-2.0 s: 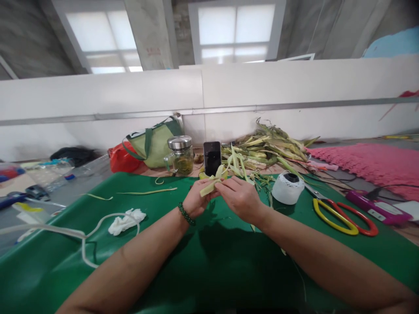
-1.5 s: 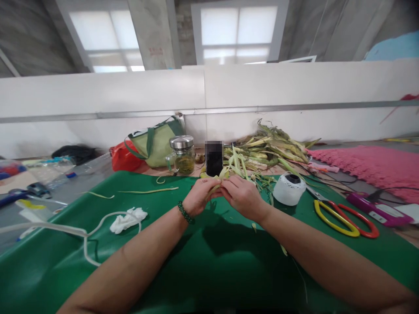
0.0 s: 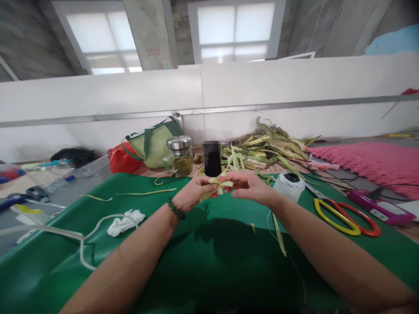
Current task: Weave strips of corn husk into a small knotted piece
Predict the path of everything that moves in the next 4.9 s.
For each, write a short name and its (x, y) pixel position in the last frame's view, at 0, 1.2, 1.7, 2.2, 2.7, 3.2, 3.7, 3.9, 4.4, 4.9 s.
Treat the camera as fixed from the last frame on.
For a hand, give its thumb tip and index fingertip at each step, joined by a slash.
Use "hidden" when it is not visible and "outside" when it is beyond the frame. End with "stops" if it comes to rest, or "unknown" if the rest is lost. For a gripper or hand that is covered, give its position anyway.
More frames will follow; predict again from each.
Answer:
left hand: (223, 187)/(222, 188) (224, 186)/(224, 190) (224, 188)/(221, 191) (226, 187)/(218, 186) (227, 186)/(219, 185) (227, 187)/(222, 184) (224, 182)/(216, 182) (223, 182)/(216, 182) (225, 181)/(218, 181) (226, 183)/(219, 179)
right hand: (227, 190)/(219, 185) (228, 182)/(225, 181) (221, 183)/(221, 184) (224, 182)/(221, 182) (223, 182)/(223, 183) (226, 181)/(226, 174) (223, 186)/(221, 191) (223, 186)/(221, 192) (223, 180)/(224, 186) (223, 184)/(219, 188)

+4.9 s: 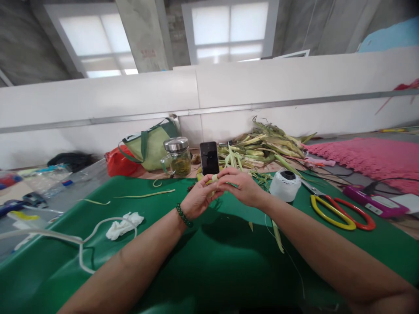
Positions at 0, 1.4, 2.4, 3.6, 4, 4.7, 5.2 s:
right hand: (220, 183)/(217, 188) (221, 181)/(220, 185) (222, 184)/(220, 188) (221, 186)/(219, 185) (218, 189)/(225, 189) (220, 190)/(222, 190) (223, 186)/(226, 188)

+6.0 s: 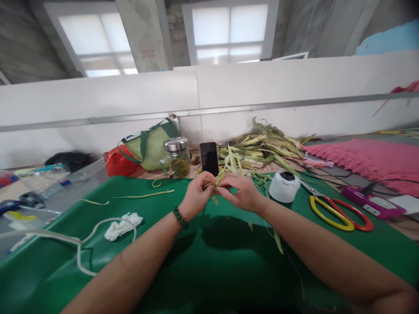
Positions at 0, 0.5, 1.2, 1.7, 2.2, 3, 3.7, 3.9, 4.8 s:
knotted pale green corn husk strips: (216, 184) (220, 186) (221, 186) (219, 193) (220, 188) (212, 183) (225, 198) (226, 196) (223, 193)
left hand: (217, 185)/(215, 184) (221, 191)/(220, 190) (225, 189)/(219, 191) (226, 192)/(227, 194) (225, 196)/(225, 195) (218, 184)/(216, 189) (226, 202)/(227, 207) (230, 199)/(229, 203) (228, 194)/(228, 200)
right hand: (220, 185)/(221, 191) (223, 183)/(225, 191) (224, 181)/(227, 187) (219, 187)/(221, 194) (221, 185)/(224, 192) (224, 192)/(237, 198) (219, 192)/(229, 198) (222, 186)/(233, 193) (221, 184)/(230, 192)

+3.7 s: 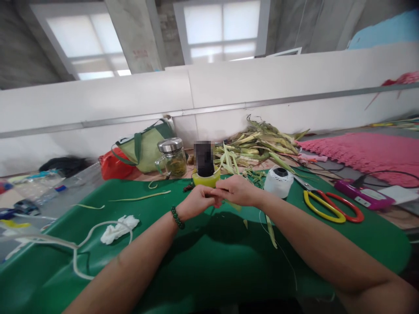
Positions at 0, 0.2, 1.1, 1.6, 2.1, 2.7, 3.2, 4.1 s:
knotted pale green corn husk strips: (219, 197) (220, 195) (218, 192) (213, 187) (208, 184) (207, 180) (210, 182) (207, 190)
left hand: (220, 201)/(222, 205) (224, 198)/(224, 202) (222, 193)/(222, 199) (221, 190)/(219, 198) (212, 181)/(215, 187) (209, 173)/(215, 181) (220, 190)/(216, 191) (216, 193)/(212, 203)
right hand: (213, 191)/(223, 196) (216, 185)/(227, 192) (215, 184)/(224, 191) (219, 191)/(224, 197) (222, 175)/(227, 180) (210, 187)/(221, 194) (217, 193)/(227, 200) (217, 183)/(227, 191)

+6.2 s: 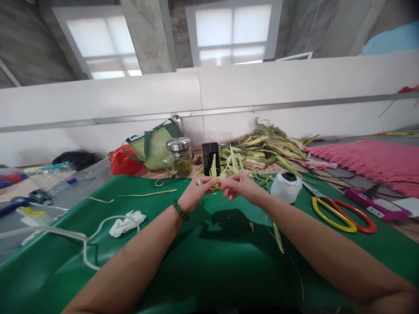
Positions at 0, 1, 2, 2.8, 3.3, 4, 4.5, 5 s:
knotted pale green corn husk strips: (213, 181) (212, 184) (211, 187) (213, 190) (213, 190) (215, 194) (214, 196) (213, 190)
left hand: (222, 179)/(221, 186) (229, 189)/(222, 194) (225, 188)/(218, 200) (227, 196)/(217, 206) (227, 195)/(216, 206) (231, 199)/(221, 208) (230, 204)/(219, 210) (228, 194)/(221, 199)
right hand: (217, 181)/(221, 190) (225, 189)/(233, 198) (226, 193)/(239, 199) (223, 200)/(238, 207) (224, 201)/(238, 206) (222, 206)/(234, 211) (225, 208)/(242, 208) (221, 197)/(231, 206)

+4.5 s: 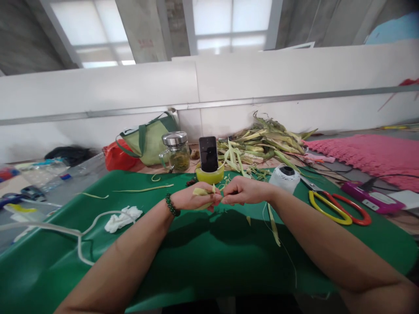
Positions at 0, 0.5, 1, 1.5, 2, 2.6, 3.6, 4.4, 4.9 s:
knotted pale green corn husk strips: (211, 191) (210, 185) (213, 192) (211, 192) (210, 192) (210, 187) (206, 177) (209, 181) (209, 181)
left hand: (227, 199)/(216, 206) (225, 189)/(218, 195) (226, 200)/(216, 205) (225, 201)/(215, 207) (224, 202)/(215, 206) (225, 192)/(218, 197) (208, 168)/(215, 176) (216, 179)/(211, 178) (218, 179)/(210, 179)
right hand: (222, 203)/(239, 203) (218, 192)/(229, 201) (221, 204)/(237, 203) (222, 206)/(238, 205) (222, 207)/(238, 206) (218, 200)/(229, 203) (217, 183)/(225, 193) (217, 182)/(217, 177) (216, 183)/(222, 187)

